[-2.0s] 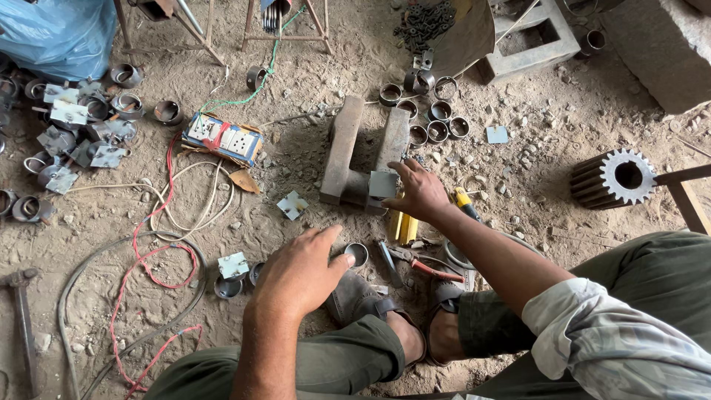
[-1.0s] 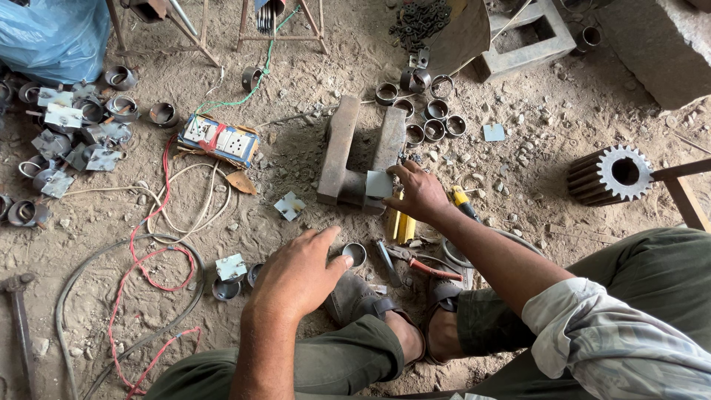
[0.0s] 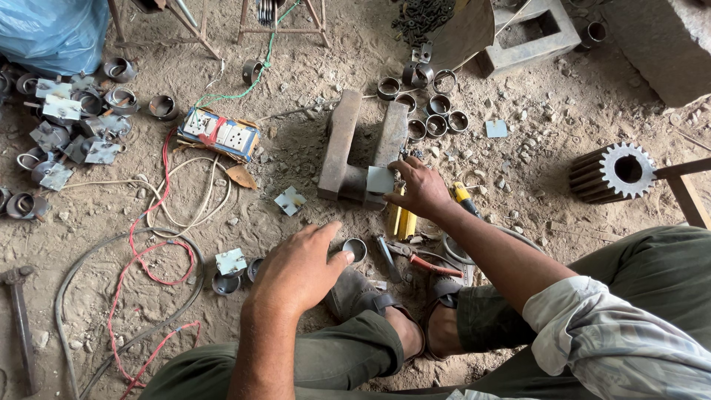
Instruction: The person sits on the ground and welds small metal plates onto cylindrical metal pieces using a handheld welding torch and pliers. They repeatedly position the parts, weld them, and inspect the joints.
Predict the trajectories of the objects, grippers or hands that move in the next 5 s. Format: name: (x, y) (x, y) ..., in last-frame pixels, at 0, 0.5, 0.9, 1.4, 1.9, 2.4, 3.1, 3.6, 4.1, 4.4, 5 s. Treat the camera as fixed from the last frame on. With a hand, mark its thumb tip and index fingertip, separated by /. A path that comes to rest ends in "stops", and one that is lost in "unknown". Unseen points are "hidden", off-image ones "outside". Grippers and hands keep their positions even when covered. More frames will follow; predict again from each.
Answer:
red-handled pliers: (419, 260) (419, 260) (419, 260) (419, 260) (433, 271) (408, 244) (401, 191) (390, 187) (381, 189) stops
yellow and black welding electrode holder: (467, 203) (467, 203) (467, 203) (467, 203) (467, 203) (467, 203) (467, 201) (481, 190) (438, 213) (430, 215) (425, 215)
left hand: (348, 254)/(332, 221) (348, 256)/(332, 223) (348, 255)/(331, 223) (350, 257)/(333, 224) (364, 266)/(342, 272) (384, 231)/(394, 239) (378, 216)/(366, 223) (368, 220)/(358, 222) (363, 225)/(355, 223) (363, 226)/(354, 225) (359, 229)/(347, 223)
right hand: (387, 199)/(394, 166) (388, 200)/(393, 168) (387, 206)/(395, 161) (415, 248)/(425, 231) (418, 262)/(435, 272) (401, 244)/(397, 245) (472, 217)/(475, 202) (459, 201)/(469, 195) (419, 236)/(429, 217) (414, 236)/(425, 219) (408, 235)/(422, 222)

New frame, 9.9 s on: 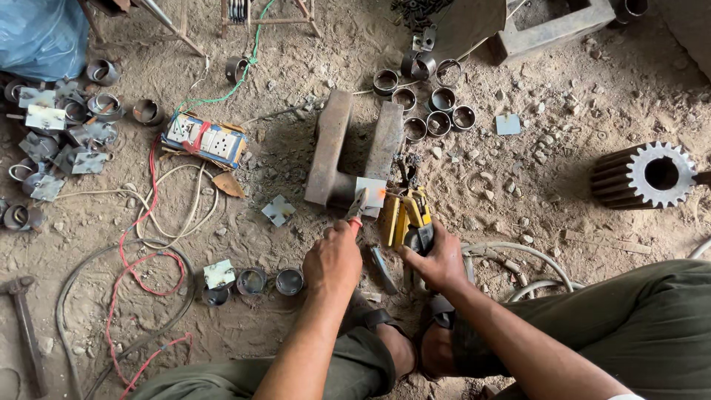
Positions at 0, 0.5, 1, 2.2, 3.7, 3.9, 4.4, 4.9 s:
yellow and black welding electrode holder: (419, 227) (422, 228) (429, 223) (421, 200) (423, 199) (428, 198) (419, 202) (420, 204)
left hand: (348, 232)/(340, 231) (349, 233)/(343, 230) (348, 231)/(338, 230) (358, 237)/(348, 235) stops
right hand: (401, 250)/(417, 227) (404, 253)/(416, 227) (407, 243)/(423, 228) (401, 222)/(417, 213) (402, 225)/(419, 210) (404, 221)/(420, 207) (400, 228)/(416, 211) (400, 230)/(416, 211)

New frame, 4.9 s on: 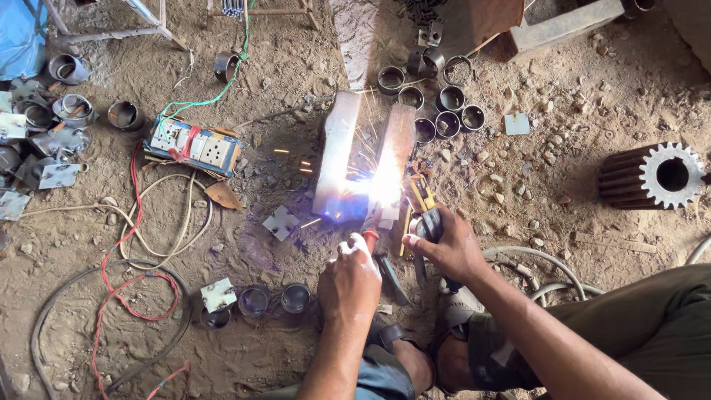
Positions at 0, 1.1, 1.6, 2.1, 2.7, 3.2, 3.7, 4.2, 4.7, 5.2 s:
left hand: (361, 251)/(356, 250) (370, 240)/(360, 253) (370, 244)/(364, 258) (371, 240)/(363, 249) (370, 242)/(364, 256) (370, 246)/(367, 258) (373, 242)/(366, 253) (373, 247)/(367, 259) stops

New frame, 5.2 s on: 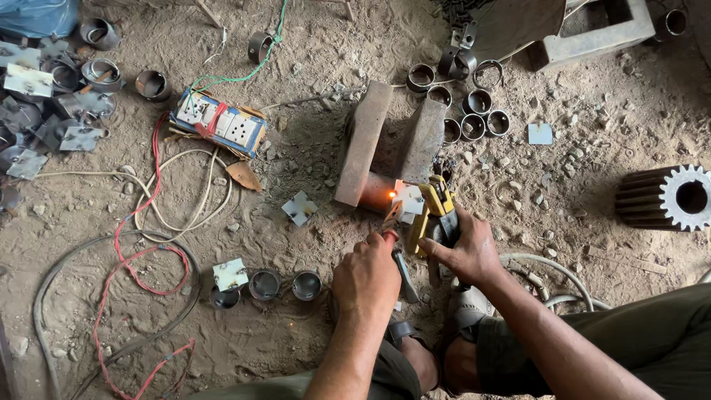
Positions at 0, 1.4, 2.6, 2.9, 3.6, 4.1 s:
yellow and black welding electrode holder: (443, 216) (441, 249) (439, 246) (440, 246) (437, 245) (445, 245)
left hand: (385, 243)/(377, 252) (370, 251)/(363, 244) (368, 252)/(361, 243) (369, 252)/(361, 243) (378, 234)/(362, 244) (369, 250)/(360, 243)
right hand: (423, 243)/(441, 220) (435, 261)/(447, 240) (433, 259)/(446, 241) (431, 261)/(446, 240) (432, 263)/(448, 241) (435, 257)/(449, 234)

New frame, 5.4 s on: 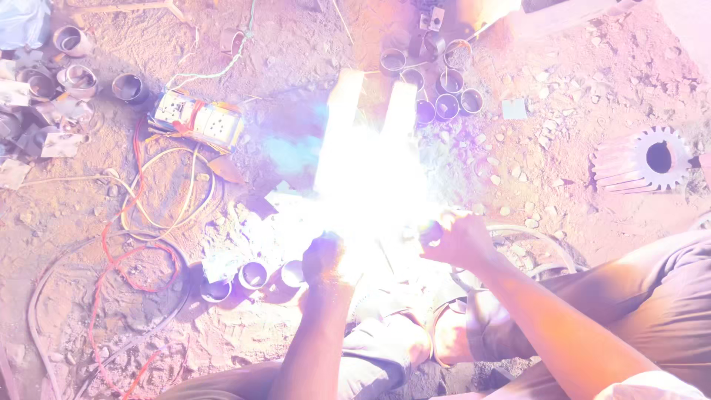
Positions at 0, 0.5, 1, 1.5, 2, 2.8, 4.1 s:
red-handled pliers: (358, 221) (362, 219) (361, 213) (405, 223) (422, 226) (417, 222) (418, 203)
yellow and black welding electrode holder: (428, 231) (472, 201) (483, 201) (489, 208) stops
square metal plate: (384, 177) (384, 177) (384, 177) (384, 177) (384, 177) (384, 177) (380, 158)
left hand: (355, 229)/(347, 235) (356, 233)/(347, 232) (357, 237)/(350, 232) (416, 249)/(415, 237) (424, 290)/(408, 264) outside/(512, 392) (413, 248)/(385, 253)
right hand: (419, 240)/(432, 217) (459, 218)/(482, 203) (482, 206)/(490, 198) (427, 213)/(398, 235) (422, 228)/(416, 228) (411, 237)/(413, 234) (416, 213)/(427, 211)

